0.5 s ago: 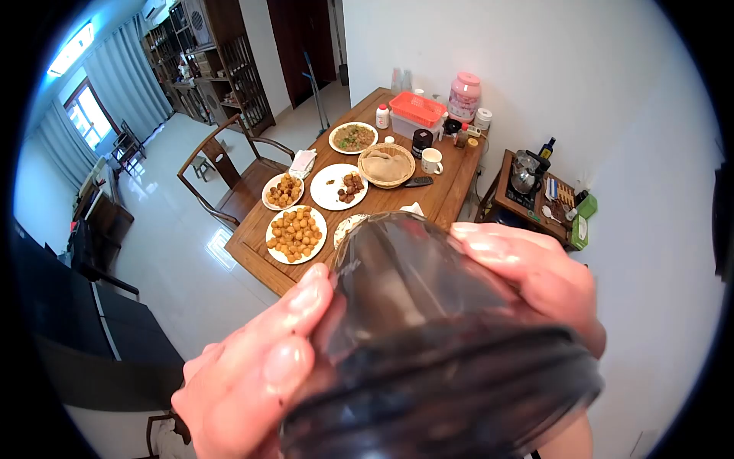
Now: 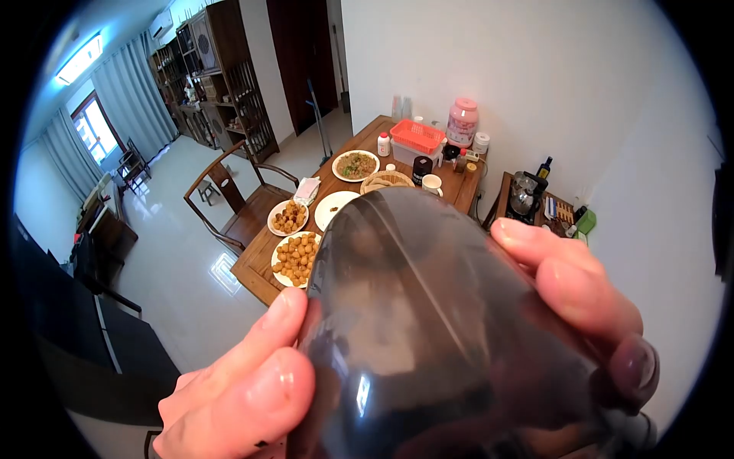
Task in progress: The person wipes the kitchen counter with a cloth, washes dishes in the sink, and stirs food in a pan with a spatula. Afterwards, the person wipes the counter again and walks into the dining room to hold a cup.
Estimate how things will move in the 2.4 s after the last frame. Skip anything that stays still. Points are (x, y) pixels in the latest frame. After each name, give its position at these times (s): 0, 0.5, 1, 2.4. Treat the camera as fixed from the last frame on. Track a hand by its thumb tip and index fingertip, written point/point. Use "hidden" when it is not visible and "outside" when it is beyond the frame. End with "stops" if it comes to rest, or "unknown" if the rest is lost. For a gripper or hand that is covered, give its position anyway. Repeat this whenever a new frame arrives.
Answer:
dark translucent plastic cup: (442, 339) (592, 440) (539, 364) (424, 318)
right hand: (603, 373)/(565, 276) (692, 350)/(676, 208) unknown

